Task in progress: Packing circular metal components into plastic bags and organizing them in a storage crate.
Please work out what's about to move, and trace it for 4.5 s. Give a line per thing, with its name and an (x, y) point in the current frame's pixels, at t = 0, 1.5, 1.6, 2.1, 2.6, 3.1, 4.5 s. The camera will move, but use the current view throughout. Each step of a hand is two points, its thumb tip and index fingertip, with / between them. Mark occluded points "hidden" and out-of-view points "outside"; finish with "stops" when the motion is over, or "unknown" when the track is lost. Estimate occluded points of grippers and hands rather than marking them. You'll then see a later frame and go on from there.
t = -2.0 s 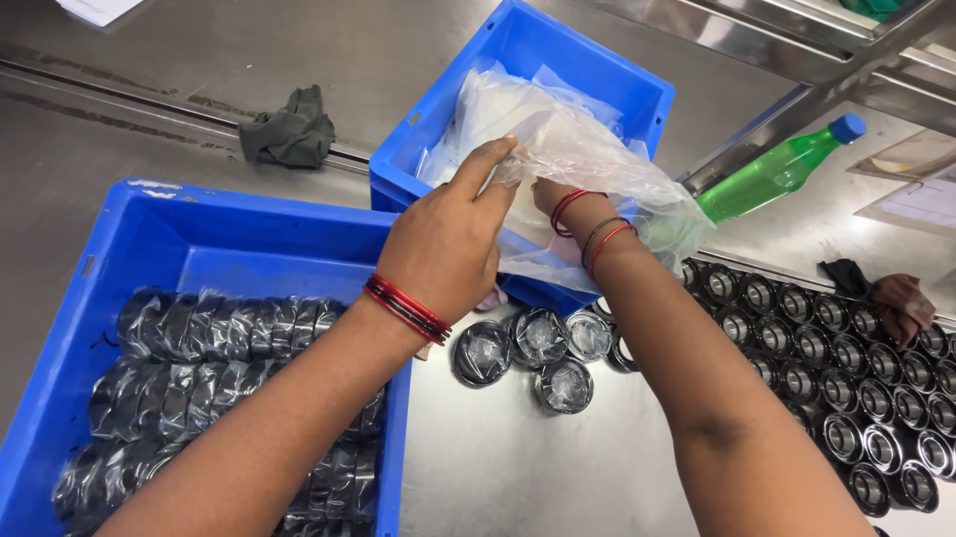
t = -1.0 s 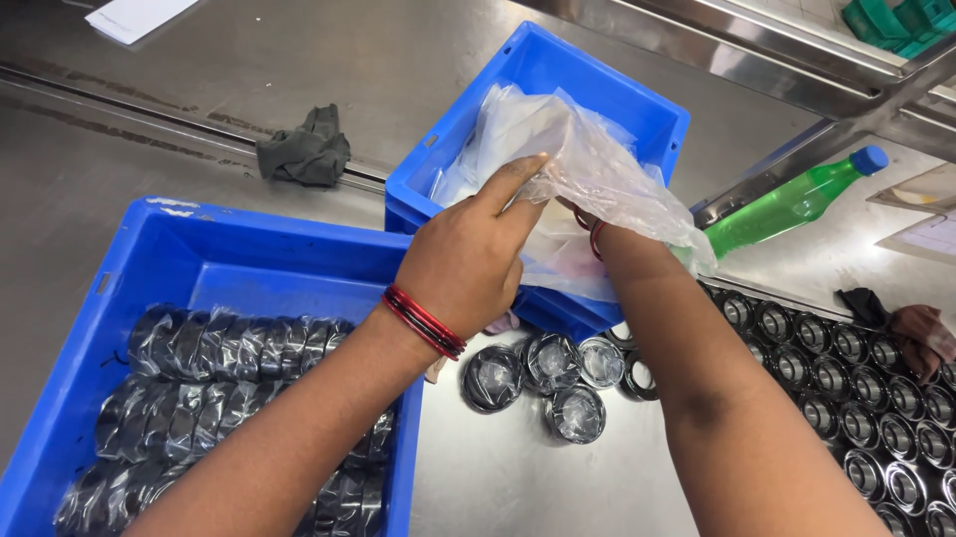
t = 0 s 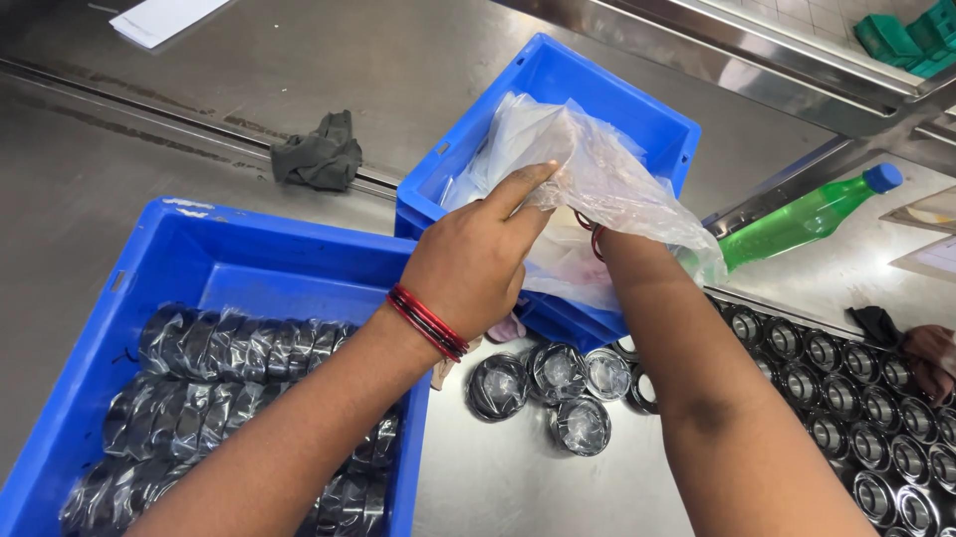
large translucent plastic bag: (583, 191) (591, 303) stops
stack of small clear plastic bags: hidden (705, 457) (661, 493) outside outside outside outside
left hand: (507, 247)/(554, 194) (682, 503)/(684, 425) (679, 524)/(678, 460) outside/(643, 513) outside outside (617, 447)/(614, 474)
right hand: (541, 152)/(549, 124) (763, 467)/(749, 426) (722, 495)/(707, 460) outside outside outside (631, 501)/(628, 511)

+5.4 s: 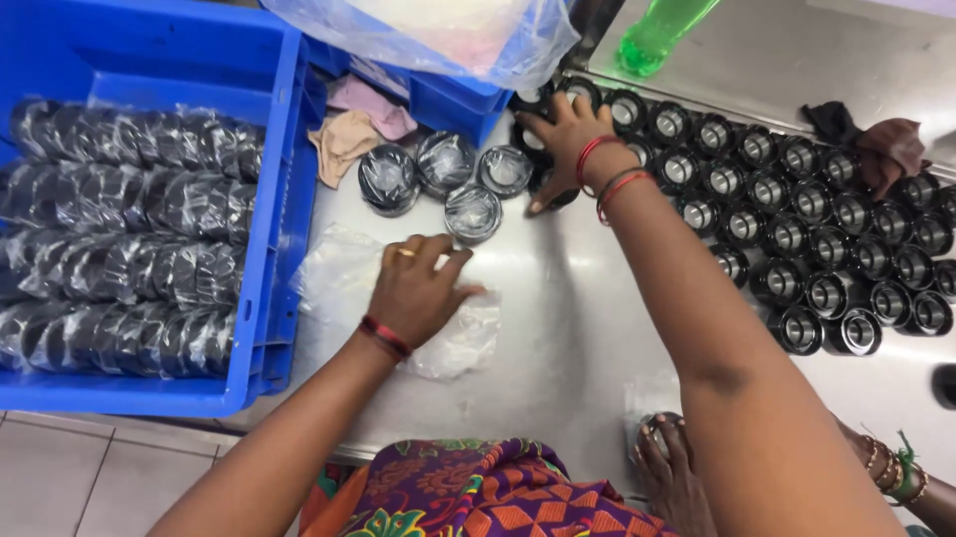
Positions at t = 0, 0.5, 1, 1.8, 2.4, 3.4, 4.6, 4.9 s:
stack of small clear plastic bags: (391, 301) (401, 296) (417, 293) stops
black metal ring: (554, 185) (553, 182) (563, 210) (594, 272) (569, 315) (542, 324) (545, 290) (548, 235)
black metal ring: (532, 134) (530, 129) (551, 157) (628, 217) stops
small clear plastic bag: hidden hidden hidden hidden hidden (492, 300) (531, 305) (540, 243)
left hand: (481, 303)/(466, 266) (470, 345)/(489, 329) (499, 318)/(496, 318) (517, 325)/(521, 324) (518, 332)/(521, 329) (521, 322)/(529, 306) (522, 319)/(521, 309) (510, 292)/(508, 265)
right hand: (537, 220)/(519, 114) (545, 209)/(513, 106) (553, 240)/(535, 142) (575, 293)/(621, 243) (581, 341)/(585, 287) (538, 320)/(557, 304) (553, 301)/(547, 285) (542, 235)/(552, 227)

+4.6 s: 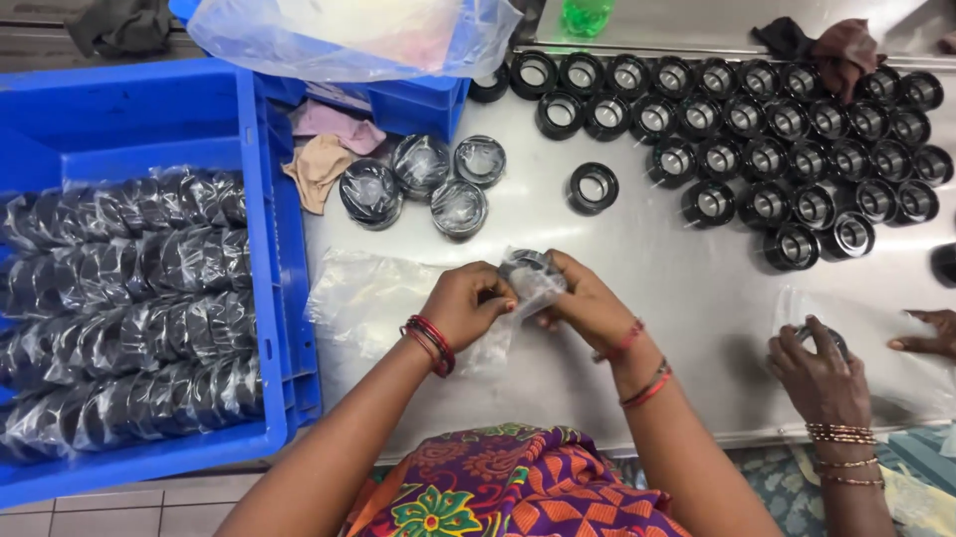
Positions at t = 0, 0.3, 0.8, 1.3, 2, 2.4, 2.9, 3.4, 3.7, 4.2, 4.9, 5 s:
black metal ring: (530, 277) (521, 224) (486, 154) stops
black metal ring: (592, 186) (592, 186) (579, 190) (603, 289) (605, 316) (609, 311) (618, 313) (619, 315) (608, 309) (627, 283) (620, 281) (620, 281)
small clear plastic bag: (520, 295) (515, 233) (486, 156) stops
left hand: (513, 310)/(510, 302) (493, 288)/(486, 262) (509, 328)/(520, 323) (527, 303)/(531, 296) (538, 309)/(540, 305) (552, 289)/(549, 292) (566, 321)/(561, 300) (559, 293)/(556, 291) (567, 315)/(560, 305) (551, 290)/(542, 288) (542, 291)/(527, 294) (541, 291)/(529, 293)
right hand: (537, 287)/(529, 273) (513, 225)/(522, 216) (563, 210)/(558, 156) (588, 314)/(604, 244) (610, 343)/(609, 279) (617, 336)/(616, 282) (627, 330)/(623, 281) (633, 331)/(628, 282) (625, 325)/(615, 277) (584, 299)/(606, 277) (550, 304)/(551, 320) (554, 306)/(540, 312)

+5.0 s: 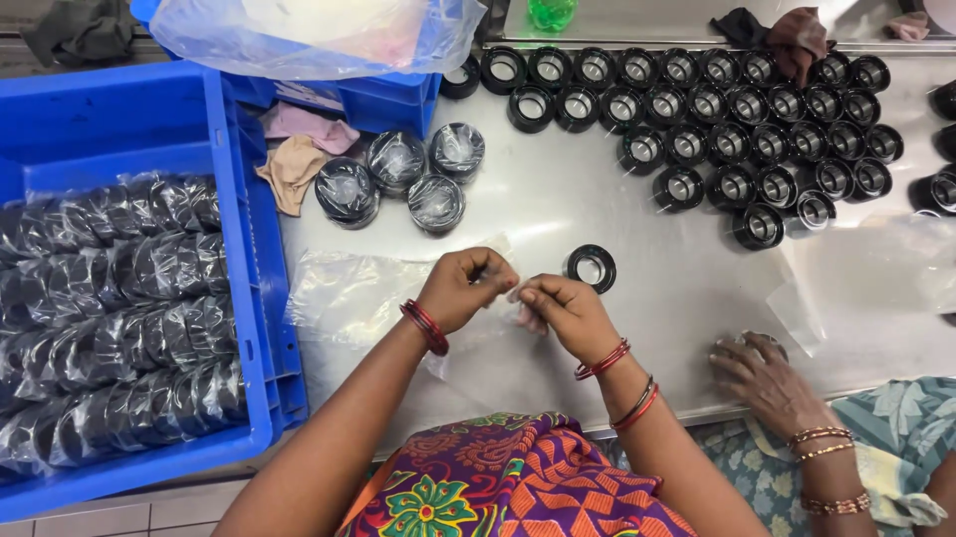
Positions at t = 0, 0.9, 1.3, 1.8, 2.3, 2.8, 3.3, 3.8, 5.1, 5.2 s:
black metal ring: (590, 268) (590, 268) (590, 268) (574, 306) (510, 299) (525, 279) (500, 226) (430, 202) stops
small clear plastic bag: (490, 298) (508, 306) (482, 292) (493, 302) (494, 300) (532, 292) (499, 239) (430, 204) stops
left hand: (513, 281)/(502, 283) (513, 285)/(519, 272) (547, 309)/(543, 294) (537, 306)/(535, 299) (543, 299)/(540, 294) (536, 324)/(534, 314) (488, 293)/(482, 269) (497, 314)/(502, 307) (466, 284)/(472, 265) (437, 283)/(442, 261)
right hand: (527, 294)/(513, 301) (534, 298)/(529, 309) (576, 297)/(587, 236) (591, 329)/(572, 269) (548, 278)/(555, 262) (523, 282)/(524, 266) (487, 236)/(496, 227) (535, 201)/(539, 186) (513, 296)/(530, 303) (512, 295)/(536, 298)

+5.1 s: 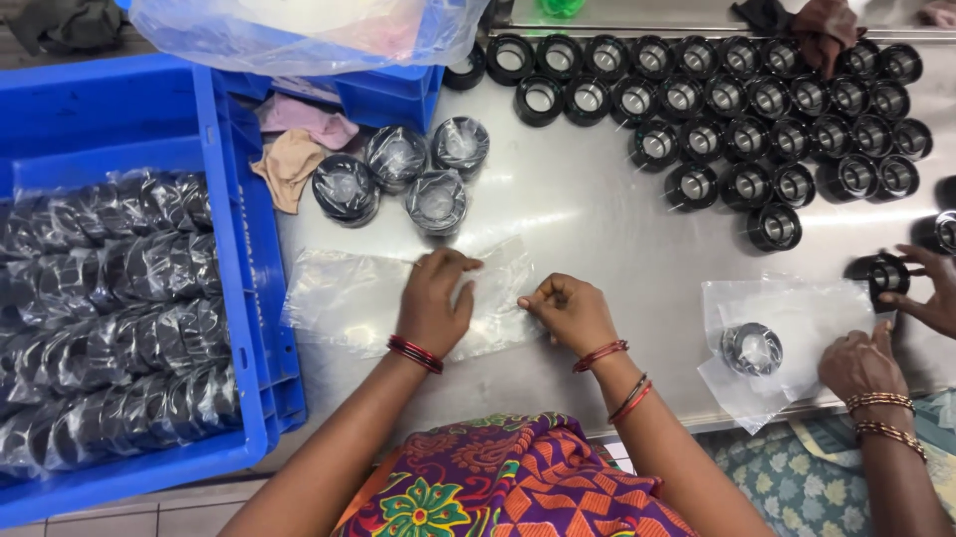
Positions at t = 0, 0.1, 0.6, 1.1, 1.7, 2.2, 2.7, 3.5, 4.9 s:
stack of small clear plastic bags: (403, 301) (403, 307) (404, 314) (415, 330) (412, 311) (443, 344) (504, 340) (490, 275) (432, 329)
black metal ring: (692, 186) (692, 186) (692, 186) (692, 186) (692, 186) (692, 186) (692, 186) (692, 186) (672, 199)
left hand: (473, 289)/(479, 270) (443, 287)/(449, 265) (373, 298)/(340, 261) (361, 318)/(342, 282) (468, 311)/(454, 258) (475, 319)/(460, 295) (518, 301)/(510, 279) (515, 228)/(509, 262) (552, 335)/(548, 326)
right hand: (520, 300)/(537, 308) (519, 300)/(544, 303) (477, 339)/(504, 324) (486, 345)/(517, 324) (487, 348)/(518, 331) (484, 350)/(522, 318) (551, 278)/(545, 278) (501, 280)/(509, 287) (644, 209)/(696, 186)

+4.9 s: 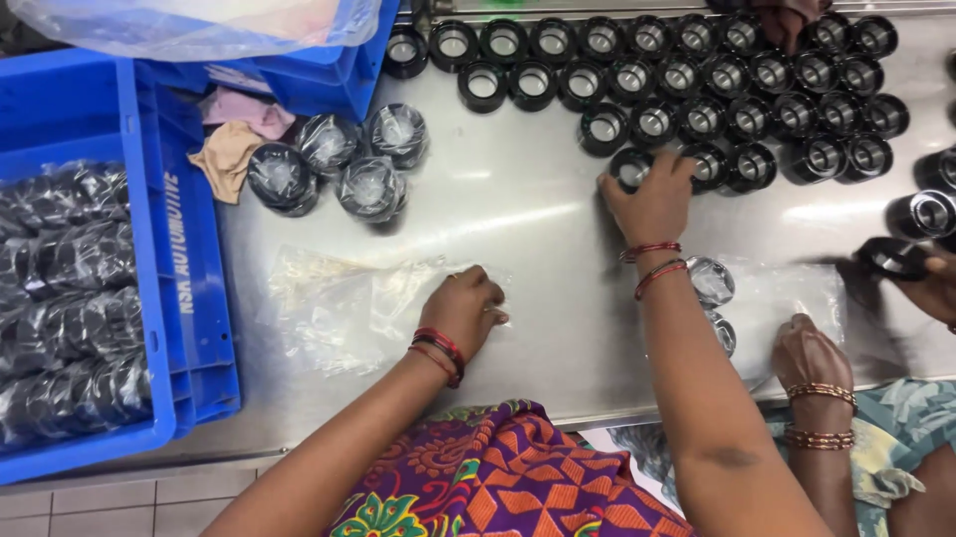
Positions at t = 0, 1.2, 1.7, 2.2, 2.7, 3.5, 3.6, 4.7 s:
black metal ring: (632, 170) (457, 262) (483, 257) (501, 256) (549, 203) (457, 175) stops
black metal ring: (603, 128) (603, 128) (603, 128) (603, 128) (603, 128) (603, 128) (603, 128) (521, 284)
small clear plastic bag: hidden (441, 282) (476, 267) (496, 266) (547, 204) (457, 175) stops
left hand: (501, 314)/(498, 305) (449, 252)/(452, 252) (461, 234)/(459, 238) (477, 282)/(470, 273) (462, 292)/(466, 283) (483, 278)/(482, 275) (483, 279)/(483, 274) (493, 286)/(491, 282)
right hand: (602, 182)/(656, 156) (478, 284)/(479, 268) (486, 313)/(495, 219) (506, 264)/(492, 250) (528, 219)/(552, 201) (521, 265)/(520, 259) (510, 271)/(515, 258) (520, 289)/(525, 259)

